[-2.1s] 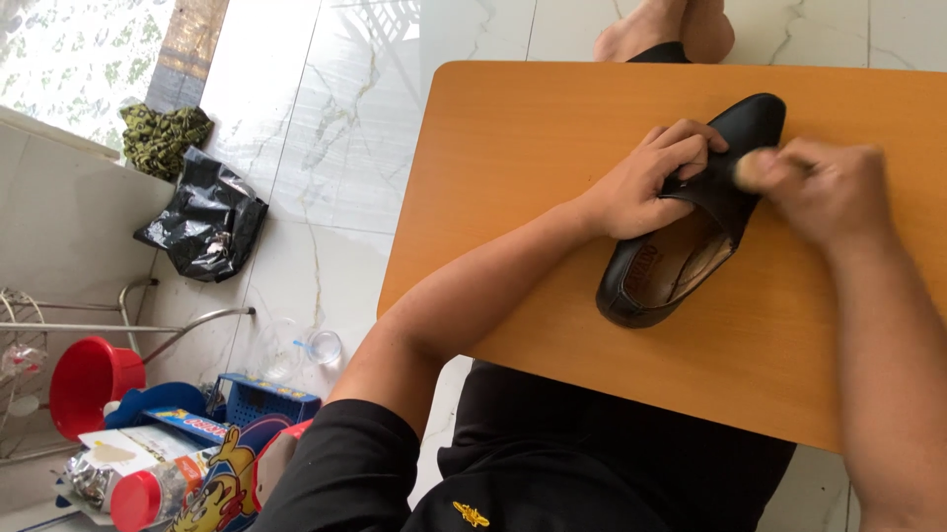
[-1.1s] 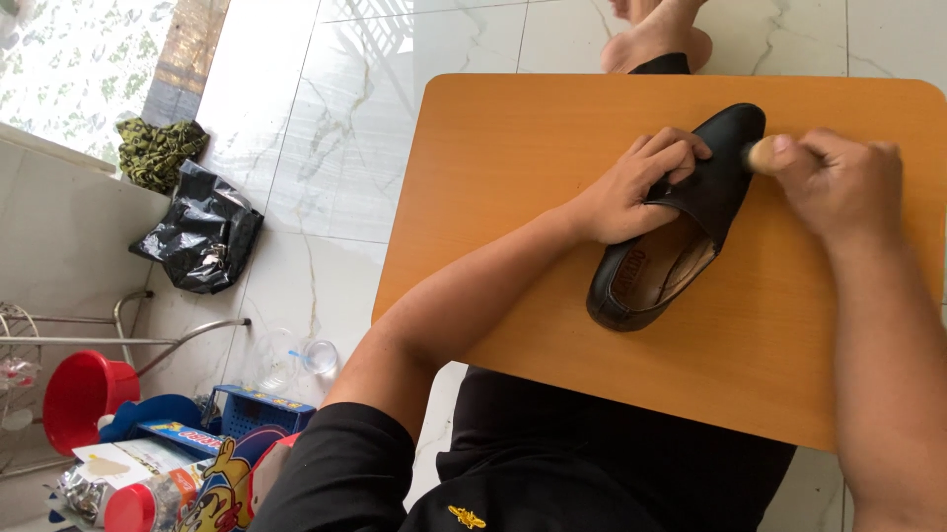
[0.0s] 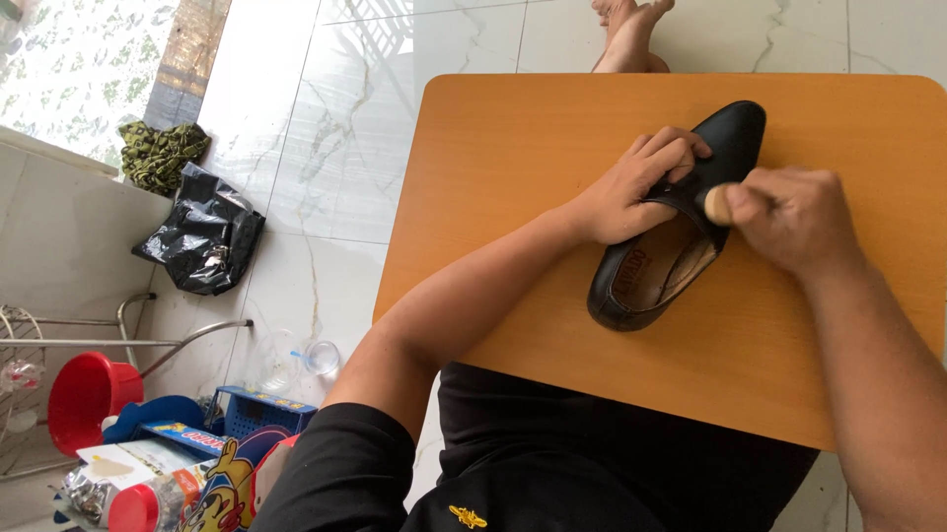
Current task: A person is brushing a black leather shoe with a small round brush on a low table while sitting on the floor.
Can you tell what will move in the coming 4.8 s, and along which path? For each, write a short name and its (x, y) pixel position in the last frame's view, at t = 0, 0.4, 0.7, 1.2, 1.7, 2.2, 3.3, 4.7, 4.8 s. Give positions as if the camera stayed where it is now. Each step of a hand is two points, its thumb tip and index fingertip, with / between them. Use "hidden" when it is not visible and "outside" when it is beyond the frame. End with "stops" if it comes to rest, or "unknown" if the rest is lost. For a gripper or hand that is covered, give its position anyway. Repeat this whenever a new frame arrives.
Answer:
small round wooden brush: (721, 204) (738, 188) (747, 174) (736, 184) (720, 198) (759, 173) (735, 190) (759, 163) (763, 157)
left hand: (668, 211)/(671, 185) (669, 210)/(674, 189) (670, 211)/(672, 189) (674, 212)/(666, 184) (677, 214)/(668, 183) (678, 233)/(670, 197) (674, 215)/(672, 182) (661, 219)/(662, 191) (660, 222)/(661, 193)
right hand: (740, 187)/(746, 203) (762, 170)/(767, 191) (759, 163)/(768, 179) (748, 170)/(762, 185) (742, 182)/(745, 197) (767, 163)/(766, 174) (752, 176)/(761, 193) (780, 147)/(788, 148) (784, 144)/(788, 146)

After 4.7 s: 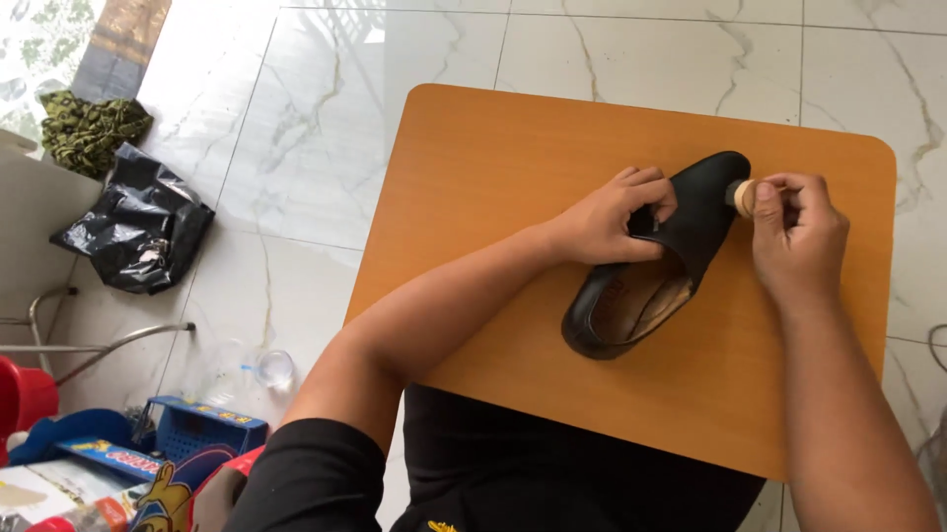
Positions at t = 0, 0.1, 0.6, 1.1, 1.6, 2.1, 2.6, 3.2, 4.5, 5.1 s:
small round wooden brush: (746, 197) (750, 192) (759, 180) (735, 195) (725, 200) (728, 203) (735, 200) (725, 210) (726, 218) (705, 233)
left hand: (657, 247)/(660, 220) (656, 250)/(659, 222) (656, 251)/(656, 224) (663, 251)/(663, 223) (715, 497)/(688, 498) (655, 503)/(630, 529) (638, 486)/(609, 525) (631, 504)/(612, 528) (656, 261)/(705, 198) (656, 256)/(699, 176)
right hand: (767, 184)/(773, 184) (770, 181)/(773, 183) (773, 173)/(783, 178) (757, 187)/(767, 190) (741, 188)/(757, 192) (747, 190)/(756, 197) (754, 180)/(767, 194) (741, 194)/(751, 204) (749, 196)/(762, 218) (737, 206)/(739, 224)

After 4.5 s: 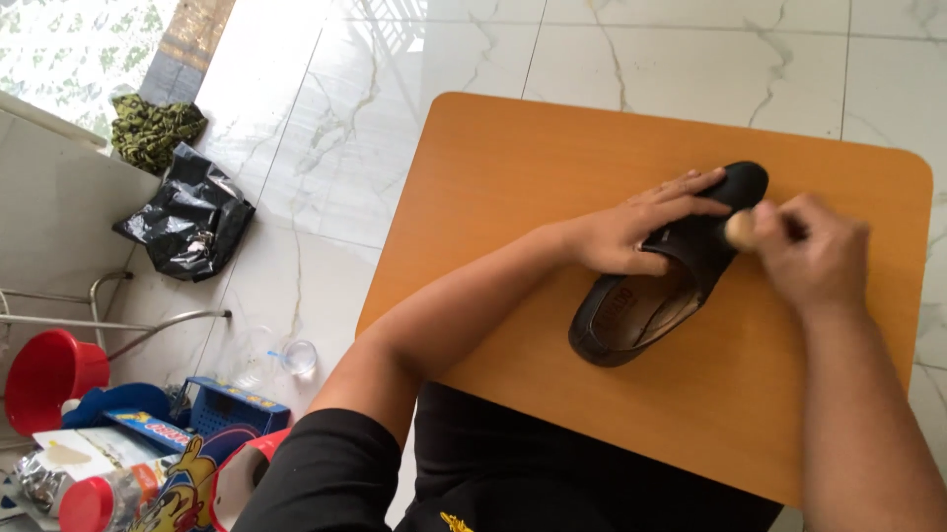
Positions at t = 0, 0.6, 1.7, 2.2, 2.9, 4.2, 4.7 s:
small round wooden brush: (741, 229) (719, 243) (715, 249) (735, 232) (700, 275) (764, 229) (775, 222)
left hand: (666, 267)/(719, 207) (667, 263)/(714, 184) (663, 265)/(714, 188) (666, 262)/(712, 190) (664, 271)/(718, 199) (667, 253)/(664, 239) (671, 249)/(678, 229)
right hand: (766, 207)/(779, 231) (753, 217)/(754, 236) (742, 218)/(756, 243) (753, 218)/(761, 227) (721, 243)/(734, 263) (790, 206)/(800, 244) (801, 196)/(808, 239)

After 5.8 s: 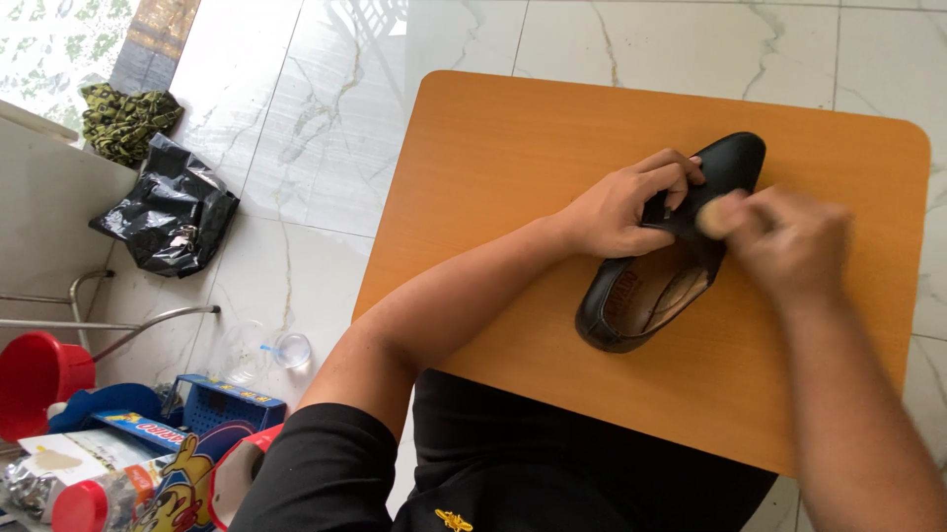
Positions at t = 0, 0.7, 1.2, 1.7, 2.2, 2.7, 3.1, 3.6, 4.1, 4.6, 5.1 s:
small round wooden brush: (715, 219) (738, 199) (680, 244) (712, 221) (699, 217) (673, 248) (667, 259) (712, 213) (681, 234) (705, 223) (692, 228)
right hand: (735, 196)/(751, 216) (747, 185)/(765, 217) (694, 219)/(710, 229) (716, 210)/(739, 222) (710, 198)/(740, 220) (674, 231)/(705, 240) (665, 239)/(702, 249) (708, 205)/(738, 219) (687, 219)/(714, 234) (701, 213)/(755, 243) (697, 210)/(739, 235)

